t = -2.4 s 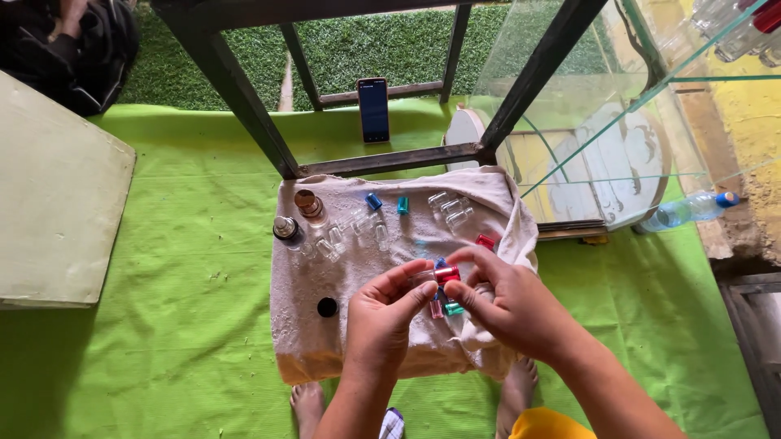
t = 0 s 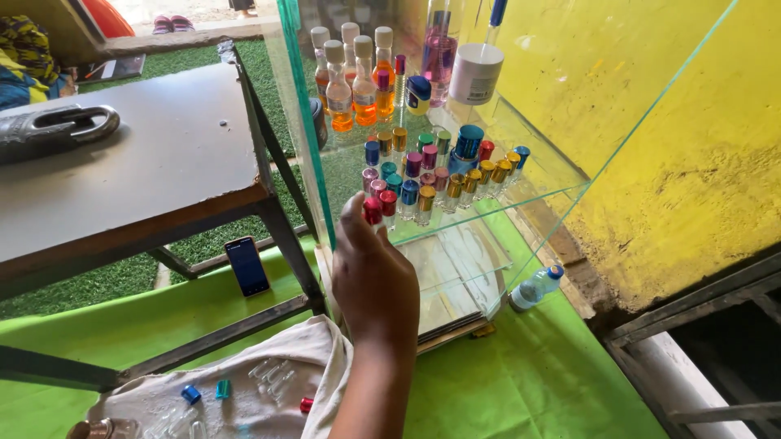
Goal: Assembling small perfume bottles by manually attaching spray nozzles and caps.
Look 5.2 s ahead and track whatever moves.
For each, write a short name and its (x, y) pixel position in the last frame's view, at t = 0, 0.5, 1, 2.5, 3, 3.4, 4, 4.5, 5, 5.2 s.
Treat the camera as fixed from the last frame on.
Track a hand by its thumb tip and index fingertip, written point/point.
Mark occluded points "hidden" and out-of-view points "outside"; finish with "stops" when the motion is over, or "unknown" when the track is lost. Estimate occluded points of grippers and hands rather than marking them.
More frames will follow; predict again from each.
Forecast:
pale pink towel: (238, 396) (238, 396) (238, 396) outside outside outside outside outside outside outside
left hand: (381, 236)/(358, 197) (389, 229)/(357, 187) (415, 265)/(351, 223) outside outside outside outside outside outside outside

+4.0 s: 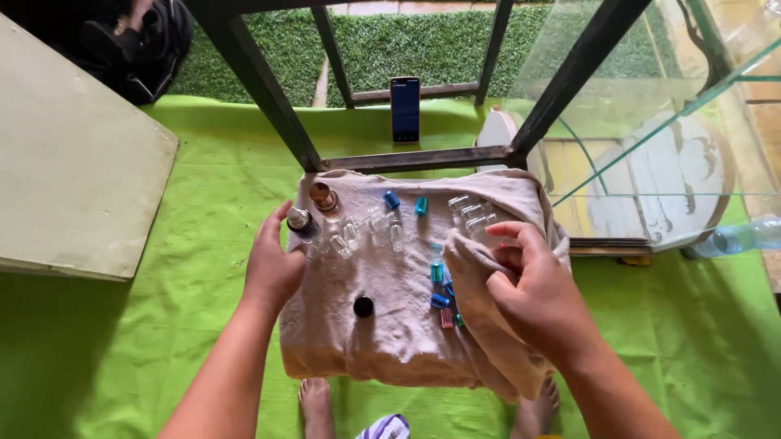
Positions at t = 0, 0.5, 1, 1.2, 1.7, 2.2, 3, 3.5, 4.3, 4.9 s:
dark gradient perfume spray bottle: (303, 226) (257, 256) (442, 314) (453, 323) (459, 312) (463, 305) (468, 285) (477, 268) (472, 281) (469, 290)
pale pink towel: (417, 280) (433, 285) (413, 281) (412, 284) (416, 291) (418, 289) (417, 291) (414, 285) (418, 288) (419, 289)
left hand: (302, 251)/(289, 204) (285, 264)/(248, 257) (456, 335)/(443, 312) (461, 343)/(456, 318) (495, 336)/(466, 277) (445, 277)/(469, 295) (442, 272)/(469, 296) (478, 305)/(443, 240) (430, 263)/(453, 276) (433, 268)/(465, 284)
right hand: (499, 279)/(488, 235) (493, 265)/(510, 276) (536, 271)/(514, 233) (507, 292)/(499, 291) (494, 274)/(484, 284) (505, 261)/(499, 269) (506, 251)/(498, 259) (534, 233)/(515, 244) (531, 246)/(511, 258) (519, 247)/(508, 259)

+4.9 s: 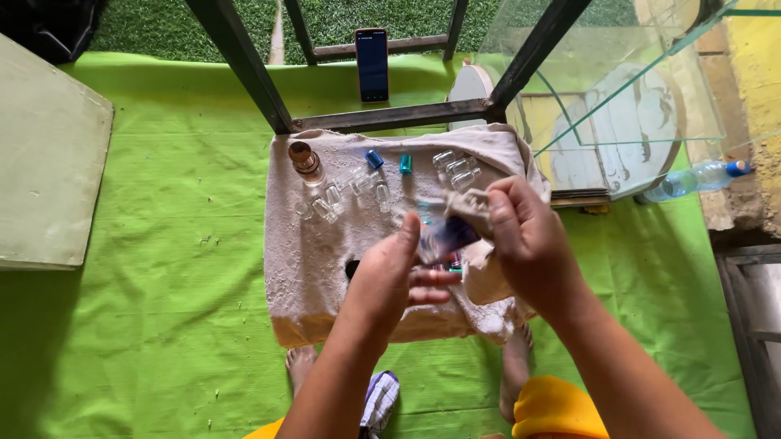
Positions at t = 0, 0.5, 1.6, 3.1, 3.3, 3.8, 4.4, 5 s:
dark gradient perfume spray bottle: (448, 239) (450, 237) (433, 262) (424, 282) (408, 283) (395, 278) (390, 281) (401, 282)
pale pink towel: (403, 237) (405, 240) (391, 237) (414, 228) (409, 226) (417, 215) (423, 219) (415, 219)
left hand: (413, 218)/(443, 235) (410, 225)/(445, 238) (357, 234)/(444, 218) (335, 247)/(409, 235) (348, 248)/(399, 254) (357, 254)/(419, 263) (353, 264)/(410, 266) (375, 257)/(423, 263)
right hand: (495, 194)/(483, 207) (499, 197)/(484, 208) (441, 257)/(440, 244) (524, 212)/(520, 221) (518, 214)/(498, 222) (451, 254)/(440, 241) (446, 253)/(440, 247) (443, 254)/(430, 246)

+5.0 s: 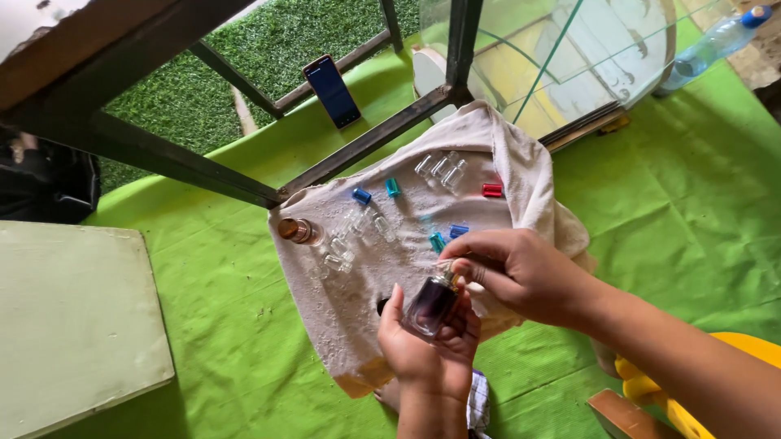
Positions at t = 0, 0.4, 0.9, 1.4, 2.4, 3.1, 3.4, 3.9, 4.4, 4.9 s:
dark gradient perfume spray bottle: (432, 305) (449, 306) (452, 276) (452, 267) (440, 286) (446, 296) (464, 287) (436, 249) (424, 273) (455, 287)
pale pink towel: (417, 244) (419, 243) (418, 240) (418, 241) (415, 237) (418, 245) (400, 253) (392, 256) (391, 270) (393, 275)
left hand: (400, 287)/(448, 274) (404, 288)/(450, 273) (398, 273)/(465, 271) (444, 284)/(407, 228) (452, 295)/(444, 253) (388, 274)/(411, 302) (431, 263)/(461, 280) (384, 251)/(436, 242) (364, 257)/(421, 247) (389, 276)/(469, 243)
right hand: (457, 268)/(443, 262) (462, 258)/(486, 282) (488, 229)/(519, 255) (490, 219)/(520, 253) (466, 247)/(487, 276) (475, 244)/(503, 271) (478, 241)/(518, 261) (456, 213)/(480, 232) (474, 223)/(453, 233) (461, 271)/(452, 257)

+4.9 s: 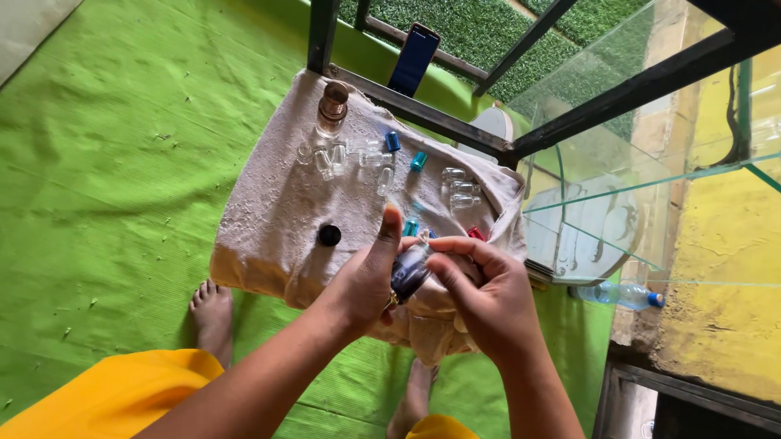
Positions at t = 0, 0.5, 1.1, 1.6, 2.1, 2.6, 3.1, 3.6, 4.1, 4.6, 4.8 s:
dark gradient perfume spray bottle: (409, 271) (397, 275) (372, 231) (377, 244) (382, 252) (375, 247) stops
black round bottle cap: (330, 234) (330, 234) hidden hidden hidden (369, 237) (405, 258) (382, 270) (411, 253) (422, 263) (428, 273)
pale pink towel: (372, 217) (373, 219) (375, 219) (374, 223) (372, 218) (375, 226) (388, 221) (381, 214) (384, 224) (390, 233) (385, 229)
left hand: (388, 211)/(442, 253) (399, 216)/(407, 252) (379, 247)/(369, 206) (389, 254)/(363, 236) (371, 267)/(364, 235) (379, 247)/(382, 228) (410, 267)/(416, 248) (389, 236)/(368, 297) (428, 251)/(422, 248) (430, 264)/(429, 263) (430, 246)/(417, 290)
right hand: (428, 263)/(427, 249) (423, 286)/(437, 262) (429, 298)/(423, 274) (414, 301)/(409, 282) (414, 323)/(405, 282) (449, 278)/(441, 264) (433, 251)/(423, 255) (391, 285)/(385, 282) (442, 270)/(437, 261) (445, 279)/(438, 267) (438, 283)/(427, 268)

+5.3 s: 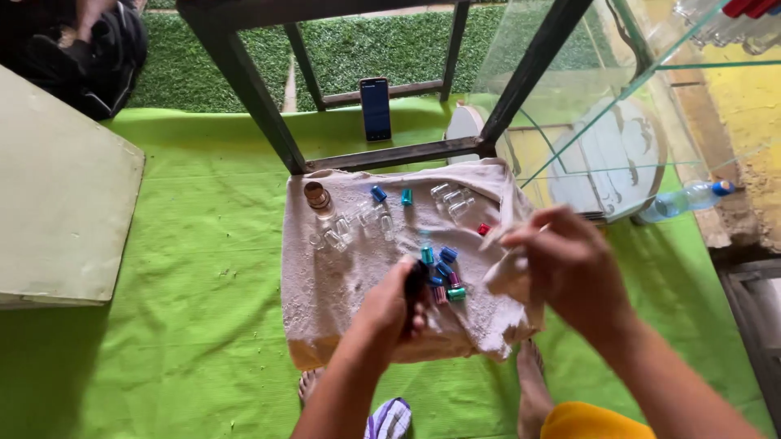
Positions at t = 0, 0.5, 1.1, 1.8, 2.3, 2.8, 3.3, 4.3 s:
black round bottle cap: (416, 278) (390, 291) (427, 299) (452, 275) (454, 269) (451, 275) (455, 281) (456, 275)
left hand: (407, 260)/(424, 295) (402, 299)/(389, 288) (432, 308)/(423, 296) (411, 284)/(386, 269) (431, 283)/(415, 270) (421, 273)/(413, 274) (433, 281)/(417, 275) (434, 274)/(421, 274)
right hand: (517, 249)/(514, 245) (537, 218)/(541, 196) (429, 289)/(425, 286) (445, 291)/(441, 271) (442, 286)/(438, 247) (456, 287)/(447, 270) (454, 276)/(449, 285) (457, 267)/(445, 272)

